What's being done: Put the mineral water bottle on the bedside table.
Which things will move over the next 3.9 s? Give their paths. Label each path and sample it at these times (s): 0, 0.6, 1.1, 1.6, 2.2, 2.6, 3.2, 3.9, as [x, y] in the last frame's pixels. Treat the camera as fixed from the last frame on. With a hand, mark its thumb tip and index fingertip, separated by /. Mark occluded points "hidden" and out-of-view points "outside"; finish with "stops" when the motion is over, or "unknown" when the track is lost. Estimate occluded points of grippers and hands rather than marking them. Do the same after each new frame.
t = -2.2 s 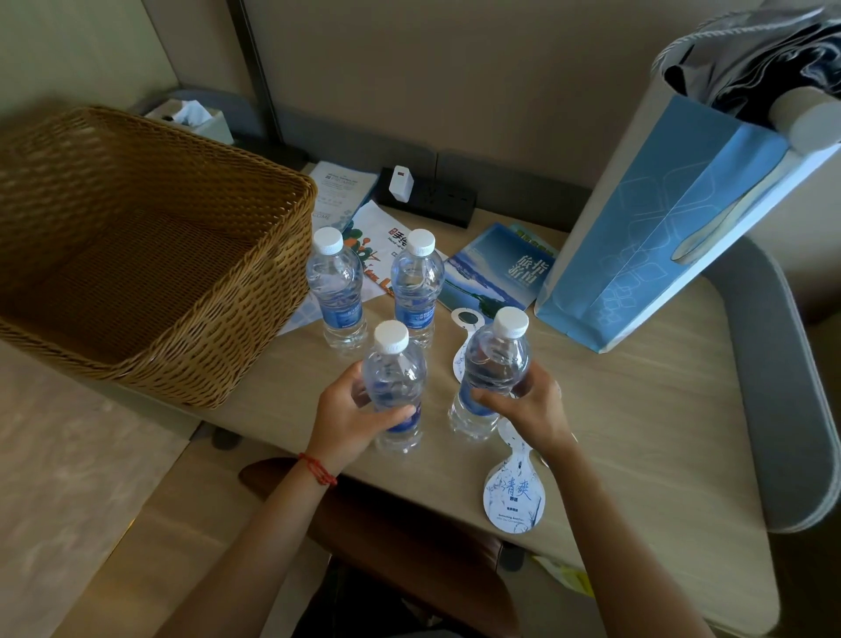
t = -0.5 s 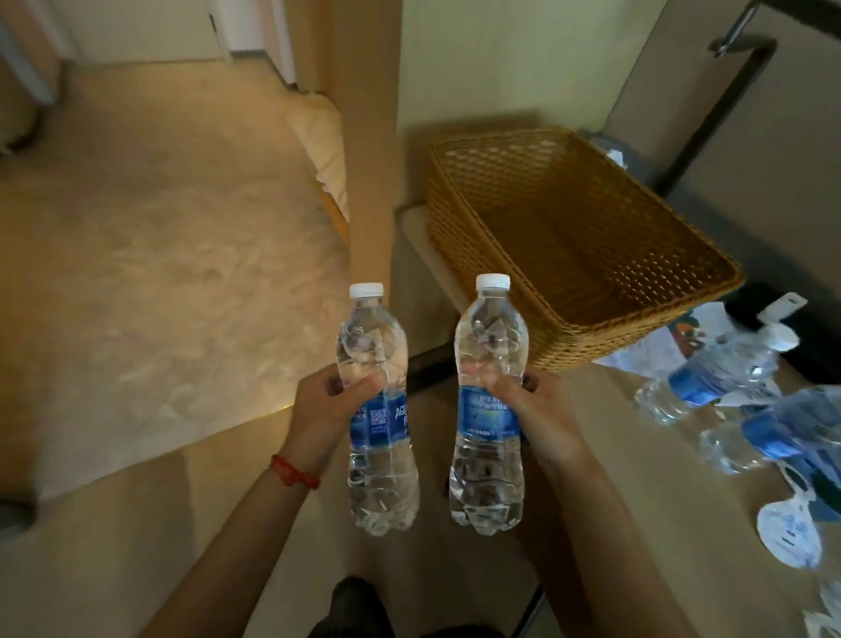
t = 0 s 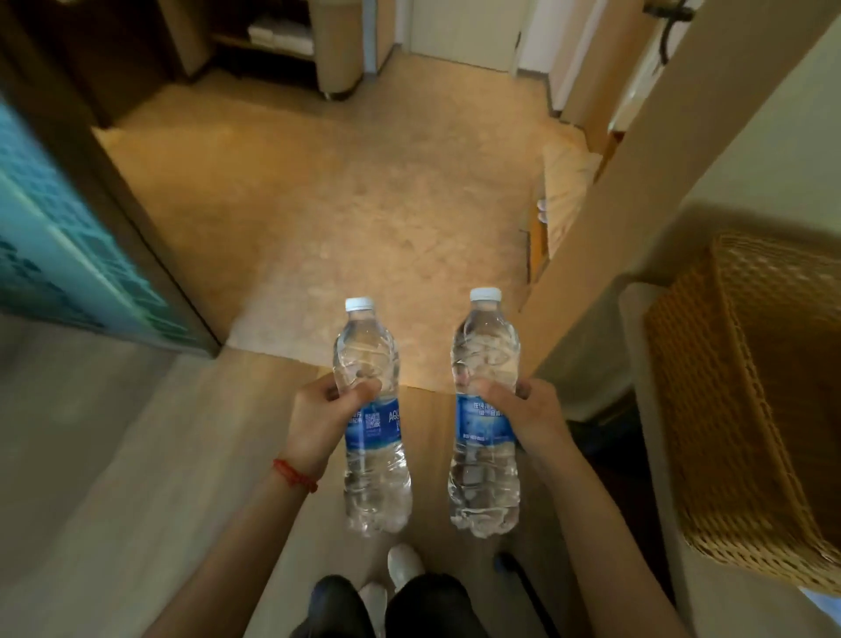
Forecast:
clear water bottle with blue label: [372, 418] [244, 496] outside hidden hidden hidden hidden hidden
clear water bottle with blue label: [485, 413] [342, 397] [120, 566] outside hidden hidden hidden hidden
left hand: [377, 380]/[379, 378] [225, 460]/[231, 466] outside unknown
right hand: [472, 380]/[475, 386] [310, 386]/[307, 389] [53, 583]/[71, 577] outside unknown

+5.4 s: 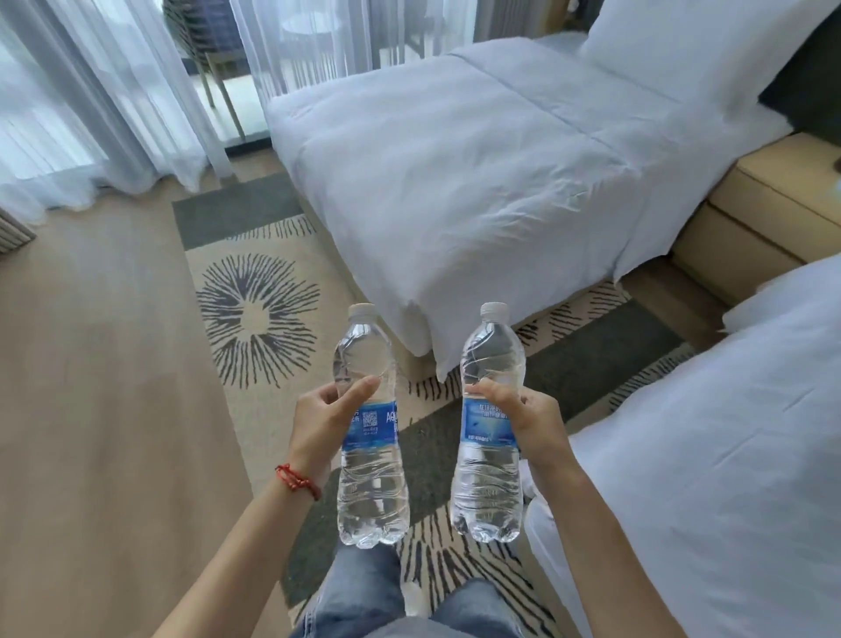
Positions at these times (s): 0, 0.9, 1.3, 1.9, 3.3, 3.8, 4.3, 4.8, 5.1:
clear water bottle with blue label: [369, 425] [528, 225] [648, 188] [742, 115] outside outside [837, 115] [830, 126] [833, 127]
clear water bottle with blue label: [490, 421] [592, 258] [716, 211] [799, 137] outside outside outside outside outside
left hand: [376, 382]/[371, 395] [551, 206]/[540, 216] [670, 171]/[663, 178] [764, 100]/[757, 107] outside outside outside/[835, 117] [835, 129]/[831, 125] [836, 130]/[836, 126]
right hand: [475, 385]/[476, 395] [606, 236]/[602, 245] [733, 189]/[730, 200] [813, 122]/[815, 126] outside outside outside outside outside

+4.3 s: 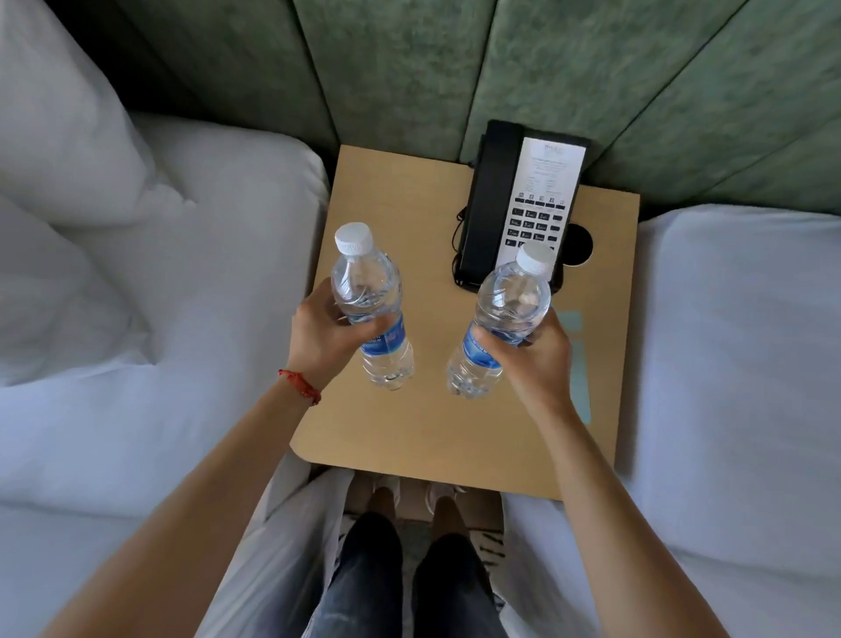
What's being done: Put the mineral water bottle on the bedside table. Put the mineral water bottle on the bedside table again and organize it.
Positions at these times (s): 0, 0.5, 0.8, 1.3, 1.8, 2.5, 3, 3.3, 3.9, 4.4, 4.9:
clear water bottle with blue label: [374, 309] [386, 273] [396, 293] [388, 323] [385, 347] [390, 349] [390, 349] [390, 349] [390, 349] [390, 349] hidden
clear water bottle with blue label: [501, 320] [498, 288] [499, 300] [498, 338] [496, 348] [494, 352] [494, 352] [494, 352] [494, 352] hidden hidden
left hand: [396, 318]/[373, 285] [401, 296]/[385, 257] [408, 314]/[397, 272] [404, 353]/[384, 304] [406, 382]/[381, 324] [391, 388]/[368, 339] [334, 410]/[301, 363] [339, 456]/[293, 416] outside outside outside
right hand: [474, 329]/[502, 305] [472, 304]/[499, 272] [475, 320]/[500, 282] [473, 366]/[496, 318] [473, 378]/[498, 323] [487, 395]/[516, 344] [494, 409]/[527, 362] [484, 400]/[503, 348] [307, 617]/[276, 541] outside outside

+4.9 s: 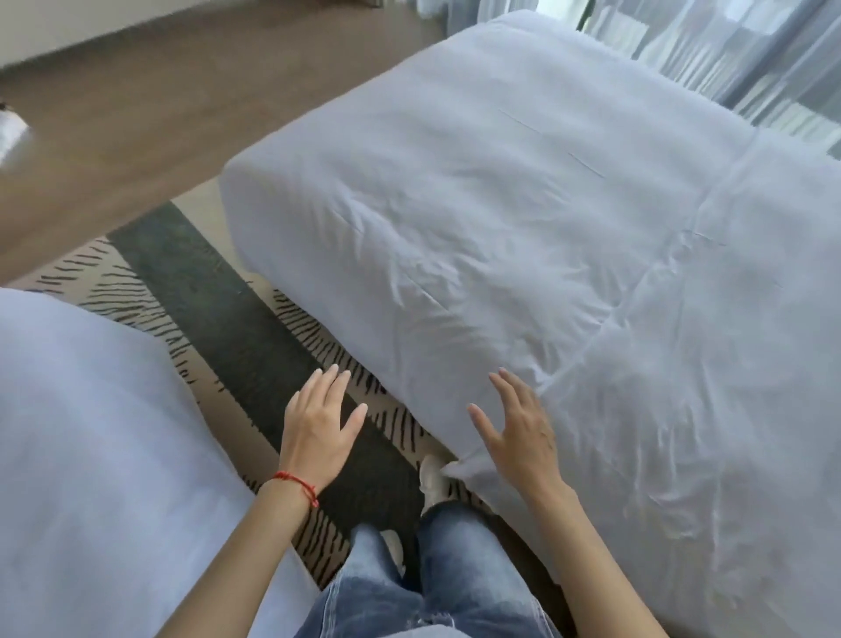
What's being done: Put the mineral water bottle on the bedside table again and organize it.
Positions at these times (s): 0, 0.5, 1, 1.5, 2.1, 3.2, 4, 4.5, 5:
left hand: [360, 403]/[345, 371] [237, 276]/[212, 261] [66, 175]/[42, 173] outside outside outside outside unknown
right hand: [471, 405]/[490, 370] [314, 235]/[320, 211] [142, 149]/[152, 133] [11, 85]/[18, 75] outside outside outside unknown

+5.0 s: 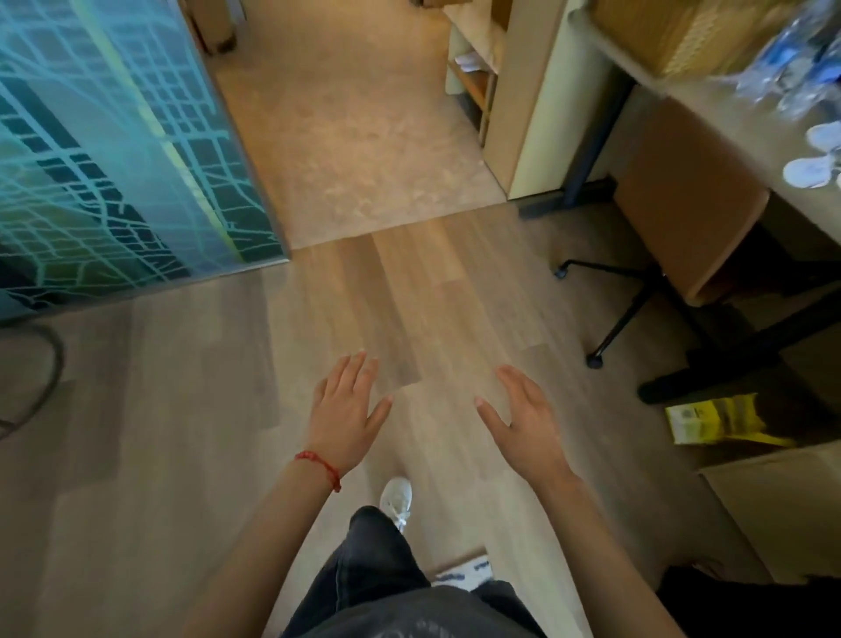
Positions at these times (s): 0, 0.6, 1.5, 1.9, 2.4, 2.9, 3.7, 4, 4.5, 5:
clear water bottle with blue label: [775, 57] [775, 57] [775, 57] [775, 57] [775, 57] [778, 57] [770, 59] [751, 65] [678, 64] [563, 64]
clear water bottle with blue label: [817, 79] [817, 79] [817, 79] [817, 79] [817, 79] [830, 77] [817, 91] [805, 87] [735, 70] [612, 55]
left hand: [387, 394]/[373, 355] [512, 212]/[502, 200] [694, 89]/[691, 78] [730, 78]/[733, 67] [776, 56]/[774, 36] [787, 59]/[785, 45] [786, 49]/[784, 51] [763, 57]/[770, 50] [689, 55]/[690, 46] [569, 54]/[571, 38]
right hand: [478, 398]/[496, 367] [576, 237]/[599, 225] [749, 108]/[774, 108] [794, 88]/[819, 89] [827, 66]/outside [814, 64]/outside [815, 78]/[831, 64] [807, 72]/[818, 60] [735, 51]/[741, 42] [611, 36]/[611, 28]

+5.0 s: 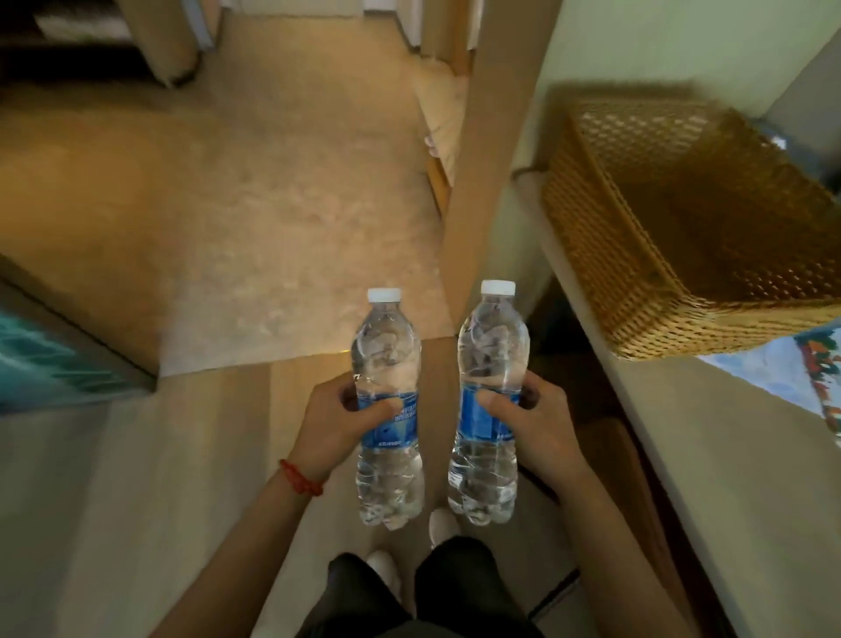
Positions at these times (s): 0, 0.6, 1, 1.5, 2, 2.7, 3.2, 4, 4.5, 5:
clear water bottle with blue label: [388, 409] [128, 539] outside outside hidden hidden hidden hidden hidden hidden
clear water bottle with blue label: [489, 403] [223, 413] [81, 569] outside hidden hidden hidden hidden hidden hidden
left hand: [395, 400]/[395, 380] [140, 519]/[118, 519] outside outside unknown
right hand: [477, 389]/[479, 373] [204, 424]/[197, 413] [52, 591]/[72, 575] outside unknown

